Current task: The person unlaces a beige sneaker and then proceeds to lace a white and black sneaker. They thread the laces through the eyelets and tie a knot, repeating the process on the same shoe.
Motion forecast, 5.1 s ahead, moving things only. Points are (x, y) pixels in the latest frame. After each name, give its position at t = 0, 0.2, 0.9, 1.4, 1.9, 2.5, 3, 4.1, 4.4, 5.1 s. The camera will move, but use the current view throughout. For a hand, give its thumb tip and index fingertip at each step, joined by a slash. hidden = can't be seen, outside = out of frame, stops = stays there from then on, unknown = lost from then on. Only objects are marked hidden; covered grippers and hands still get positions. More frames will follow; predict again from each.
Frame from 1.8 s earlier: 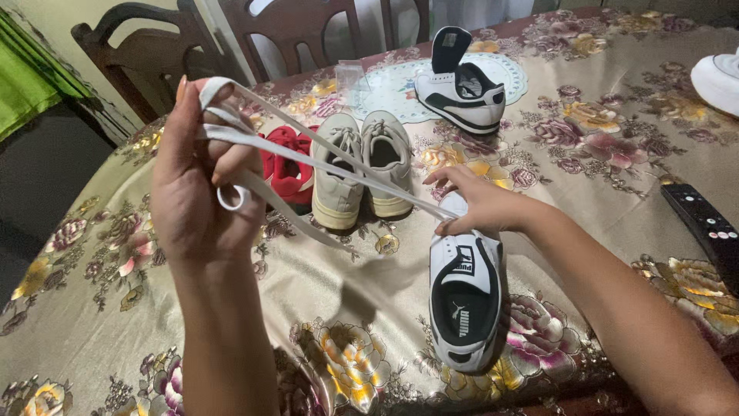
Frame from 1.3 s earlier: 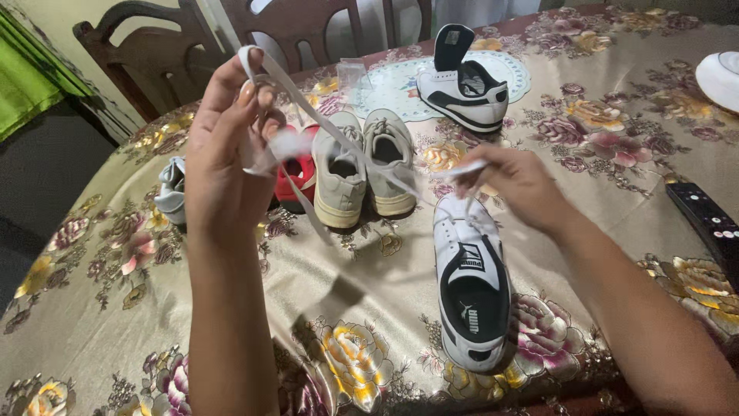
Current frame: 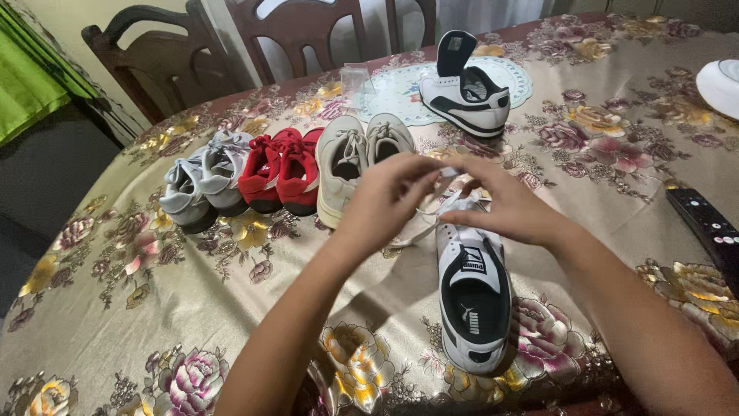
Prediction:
white and black Puma sneaker: (472, 281) (472, 281) (471, 280) (466, 299) (463, 297) (458, 286) (453, 279) stops
white shoelace: (439, 196) (462, 199) (545, 172) (540, 214) (541, 209) (497, 202) (473, 215) (465, 210) stops
left hand: (433, 178)/(440, 164) (442, 186)/(447, 138) (448, 278)/(446, 243) (477, 267)/(462, 260) (471, 259)/(466, 251) (455, 263)/(466, 235) (436, 254)/(462, 228) (454, 244)/(462, 226) (456, 247)/(463, 237) (458, 230)/(454, 220)
right hand: (451, 213)/(442, 173) (483, 157)/(474, 173) (627, 84)/(654, 57) (570, 107)/(580, 73) (567, 99)/(565, 87) (503, 173)/(491, 177) (483, 218)/(479, 217) (474, 215)/(479, 200) (475, 229)/(471, 222) (467, 234)/(459, 221)

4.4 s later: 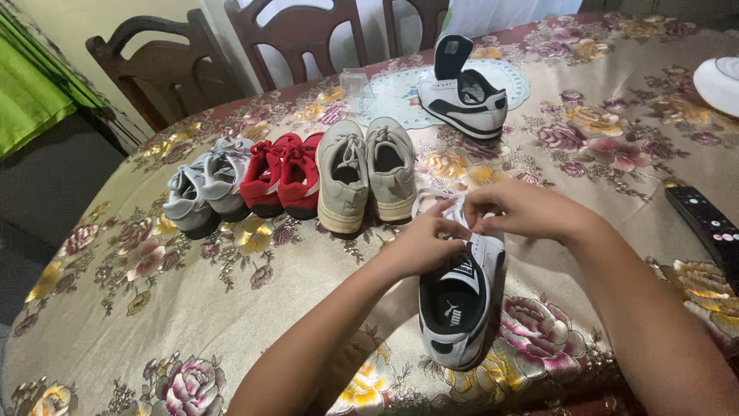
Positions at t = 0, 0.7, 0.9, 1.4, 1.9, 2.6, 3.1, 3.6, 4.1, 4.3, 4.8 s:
white and black Puma sneaker: (462, 281) (458, 281) (453, 281) (446, 288) (451, 267) (465, 238) (463, 282) (463, 282) (466, 284) (467, 282) (503, 231)
white shoelace: (464, 217) (465, 212) (464, 216) (449, 221) (447, 210) (322, 172) (390, 262) (441, 228) (446, 228) (448, 225) (434, 203)
left hand: (460, 247)/(467, 237) (462, 230)/(458, 221) (458, 230)/(455, 220) (443, 239)/(438, 227) (439, 233)/(434, 226) (44, 148)/(90, 161) (375, 180)/(377, 196) (434, 235)/(422, 235) (443, 235)/(430, 233) (440, 231)/(428, 232) (418, 209)/(410, 213)
right hand: (479, 229)/(475, 222) (471, 234)/(462, 221) (472, 263)/(457, 236) (467, 266)/(447, 238) (466, 261)/(473, 230) (484, 230)/(486, 216) (466, 209)/(461, 205) (458, 194)/(457, 201) (450, 249)/(425, 196) (455, 234)/(428, 191) (503, 180)/(489, 148)

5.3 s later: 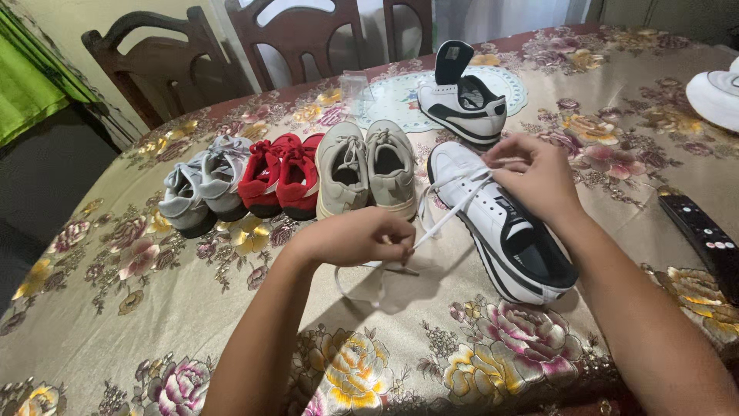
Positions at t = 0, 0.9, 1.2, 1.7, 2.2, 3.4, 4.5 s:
white and black Puma sneaker: (499, 224) (488, 230) (489, 231) (487, 236) (490, 242) (500, 255) (506, 295)
white shoelace: (433, 225) (444, 211) (450, 216) (431, 223) (439, 228) (447, 228) (450, 239)
left hand: (406, 255)/(392, 254) (442, 213)/(431, 203) (449, 232)/(442, 225) (420, 196)/(420, 215) (427, 214)/(428, 229) (423, 211)/(423, 224) (456, 244)/(456, 227)
right hand: (496, 171)/(492, 154) (477, 185)/(474, 165) (482, 182)/(475, 166) (476, 196)/(461, 196) (484, 209)/(489, 220) (491, 219)/(472, 196) (472, 250)/(480, 236)

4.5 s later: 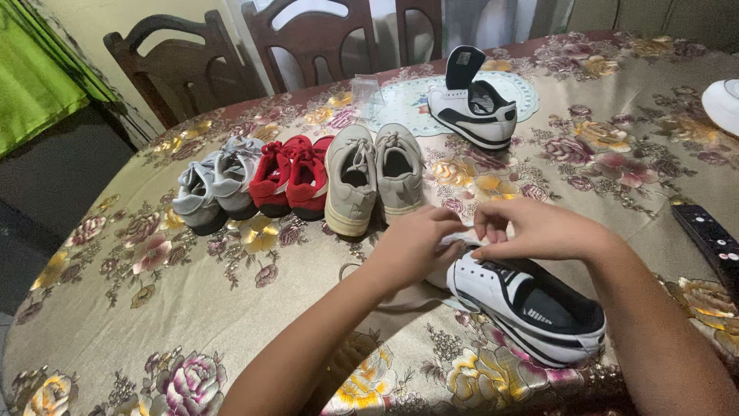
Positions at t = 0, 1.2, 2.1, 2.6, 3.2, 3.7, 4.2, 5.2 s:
white and black Puma sneaker: (514, 300) (502, 296) (488, 293) (485, 286) (485, 291) (473, 289) (482, 297) (482, 299)
white shoelace: (458, 243) (453, 240) (448, 233) (414, 217) (452, 228) (404, 223) (437, 239) (442, 237)
left hand: (465, 248)/(465, 231) (441, 241)/(446, 230) (448, 236)/(451, 221) (384, 180)/(382, 172) (434, 229)/(443, 222) (356, 163)/(355, 157) (435, 235)/(442, 224) (436, 233)/(440, 221)
right hand: (480, 255)/(488, 240) (466, 249)/(478, 238) (463, 234)/(454, 223) (474, 237)/(473, 233) (465, 235)/(468, 232) (465, 241)/(471, 239) (464, 243)/(466, 237) (465, 247)/(469, 242)

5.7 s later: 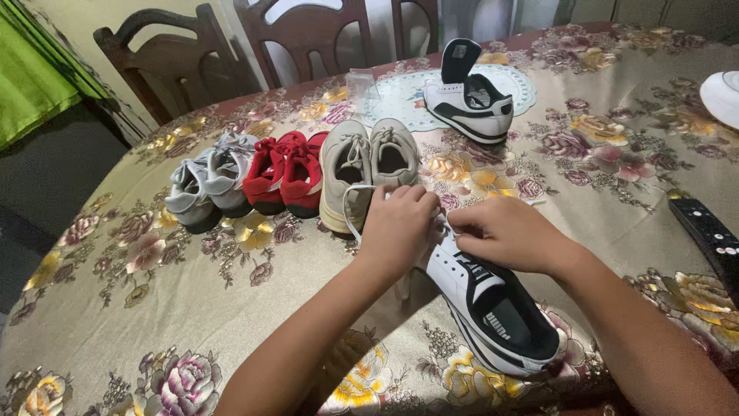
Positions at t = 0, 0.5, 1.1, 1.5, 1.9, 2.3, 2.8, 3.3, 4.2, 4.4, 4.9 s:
white and black Puma sneaker: (482, 291) (471, 319) (482, 259) (485, 253) (485, 253) (488, 255) (503, 261) (539, 235) (587, 220) (582, 221) (578, 221)
white shoelace: (439, 224) (424, 226) (335, 232) (406, 246) (419, 238) (408, 208) (394, 176) (467, 213) (512, 211) (512, 211) (502, 208)
left hand: (431, 226)/(431, 209) (378, 164)/(382, 148) (162, 94)/(181, 104) (369, 198)/(369, 189) (437, 219)/(429, 213) (405, 186)/(394, 208) (337, 143)/(342, 163) (448, 186)/(446, 201) (550, 181)/(539, 197) (552, 181)/(536, 199) (537, 167)/(529, 187)
right hand: (460, 242)/(464, 233) (441, 274)/(445, 266) (478, 214)/(485, 210) (481, 204)/(485, 198) (480, 205)/(478, 192) (482, 206)/(488, 201) (509, 209)/(516, 210) (575, 194)/(581, 203) (615, 180)/(609, 166) (618, 181)/(619, 165) (614, 179)/(615, 183)

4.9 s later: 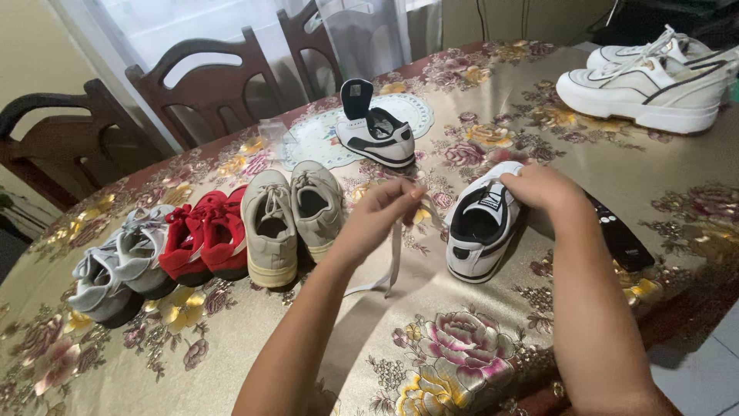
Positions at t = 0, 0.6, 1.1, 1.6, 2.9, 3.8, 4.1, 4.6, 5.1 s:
white and black Puma sneaker: (485, 221) (415, 296) stops
white shoelace: (401, 231) (269, 197) (348, 222) (362, 247) (379, 261) (376, 250) (370, 243) (401, 238) (405, 222)
left hand: (419, 189)/(420, 207) (142, 141)/(161, 159) (326, 179)/(341, 181) (351, 188)/(360, 188) (391, 204)/(399, 208) (254, 163)/(262, 139) (110, 155)/(133, 140) (323, 184)/(328, 177) (337, 198)/(341, 193)
right hand: (503, 177)/(507, 179) (397, 244)/(407, 243) (379, 244)/(365, 225) (472, 170)/(494, 157) (470, 166)/(487, 145) (460, 155)/(451, 175) (555, 110)/(542, 104) (421, 201)/(425, 185) (431, 166)/(420, 190)

